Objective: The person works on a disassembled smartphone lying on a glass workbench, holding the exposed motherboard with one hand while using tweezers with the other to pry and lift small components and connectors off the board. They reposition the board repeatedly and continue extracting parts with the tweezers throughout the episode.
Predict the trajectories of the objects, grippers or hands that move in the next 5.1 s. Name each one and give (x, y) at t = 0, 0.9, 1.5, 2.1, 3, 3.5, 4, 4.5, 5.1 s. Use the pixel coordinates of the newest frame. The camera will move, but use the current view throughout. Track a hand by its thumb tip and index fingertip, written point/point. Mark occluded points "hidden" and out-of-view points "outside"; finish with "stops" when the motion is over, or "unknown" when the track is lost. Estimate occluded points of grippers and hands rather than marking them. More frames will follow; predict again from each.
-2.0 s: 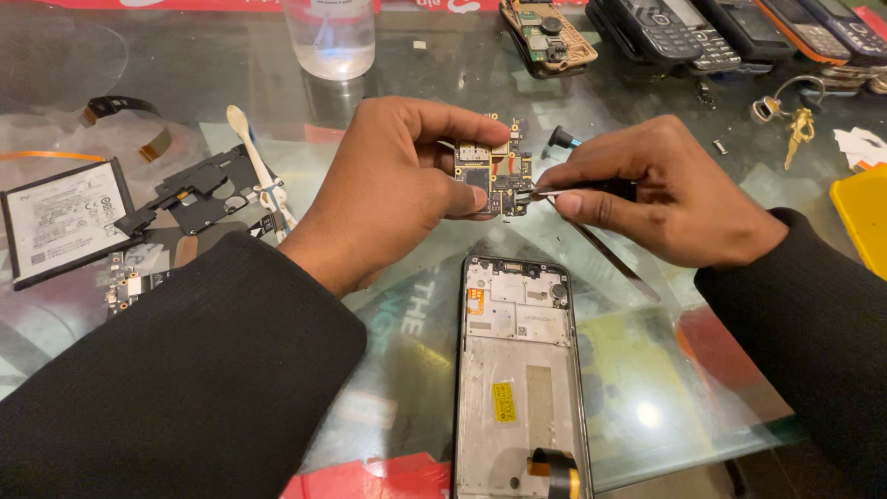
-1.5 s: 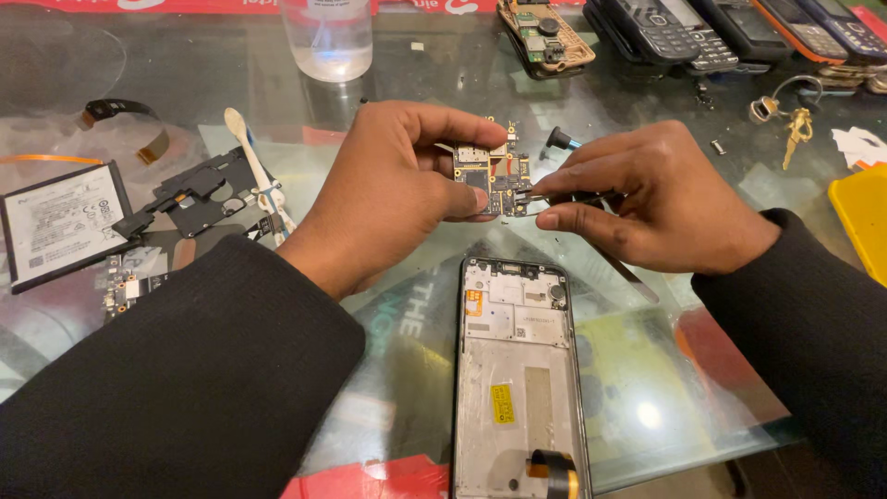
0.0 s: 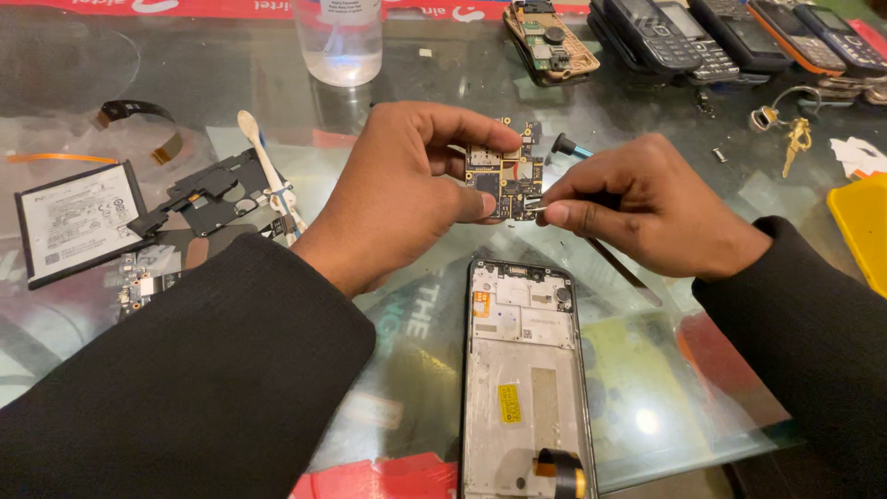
smartphone motherboard: (504, 172) (507, 185) (509, 188) (508, 186) (507, 185) (504, 183) (507, 186) (519, 186) (529, 189)
metal tweezers: (585, 200) (583, 203) (583, 207) (584, 209) (583, 206) (581, 203) (577, 205) (581, 211) (593, 226)
left hand: (490, 206)/(515, 148) (494, 213)/(517, 160) (495, 218)/(516, 166) (494, 215)/(516, 164) (493, 216)/(516, 163) (494, 213)/(511, 162) (493, 221)/(514, 167) (503, 223)/(527, 170) (510, 226)/(535, 173)
right hand: (552, 218)/(548, 211) (555, 223)/(555, 209) (553, 228)/(554, 209) (553, 224)/(555, 207) (552, 225)/(555, 208) (550, 220)/(550, 208) (552, 220)/(560, 241) (563, 220)/(579, 250) (567, 219)/(590, 255)

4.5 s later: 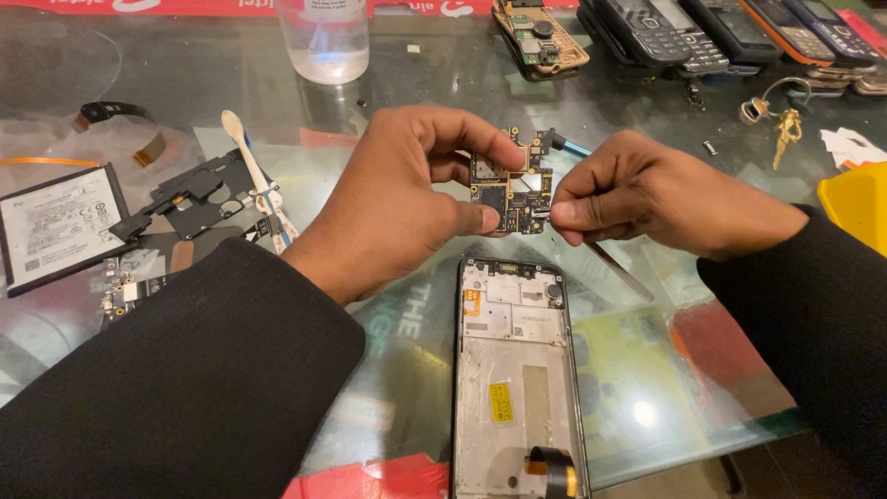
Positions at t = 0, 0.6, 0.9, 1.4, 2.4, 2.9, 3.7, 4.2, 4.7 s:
smartphone motherboard: (510, 184) (521, 187) (507, 182) (494, 175) (492, 181) stops
metal tweezers: (577, 209) (589, 225) (594, 206) (595, 162) (572, 189) (570, 187) (567, 192) stops
left hand: (494, 224)/(518, 167) (502, 227)/(526, 170) (491, 219)/(512, 164) (483, 207)/(493, 156) (484, 213)/(486, 141) (480, 202)/(479, 135) (478, 208)/(478, 138) stops
right hand: (557, 219)/(574, 250) (562, 217)/(586, 255) (568, 191)/(567, 228) (562, 196)/(554, 153) (547, 207)/(541, 176) (549, 201)/(542, 177) (544, 209)/(539, 181) (542, 206)/(538, 181) (540, 212)/(539, 190)

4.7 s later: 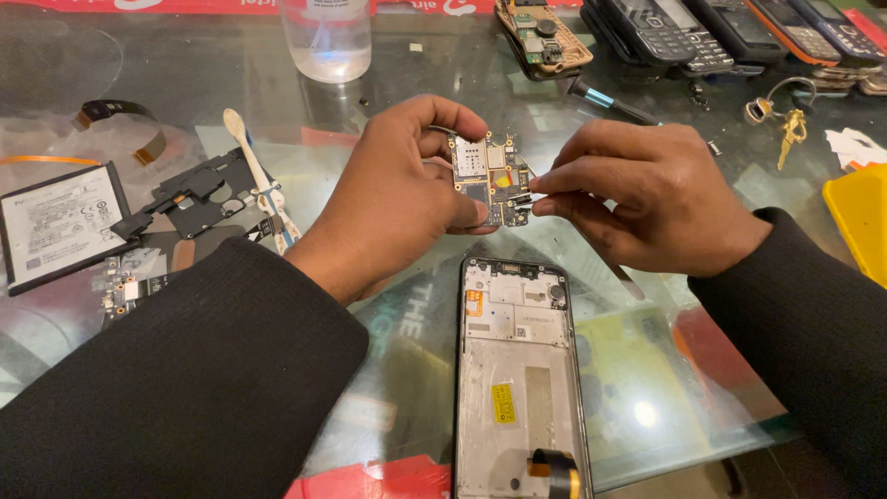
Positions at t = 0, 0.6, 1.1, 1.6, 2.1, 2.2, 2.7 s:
smartphone motherboard: (492, 180) (490, 186) (492, 190) (490, 180) (506, 180) (509, 182) (550, 138)
metal tweezers: (571, 195) (565, 199) (566, 206) (571, 185) (585, 174) (584, 177) (632, 125)
left hand: (486, 212)/(484, 137) (480, 221)/(484, 143) (479, 227)/(491, 148) (481, 203)/(485, 137) (489, 186)/(504, 144) (491, 188)/(508, 146) (535, 176)/(554, 90)
right hand: (546, 213)/(546, 190) (538, 214)/(551, 205) (538, 216)/(552, 228) (550, 196)/(549, 184) (578, 153)/(561, 172) (576, 159)/(559, 172) (600, 170)/(586, 138)

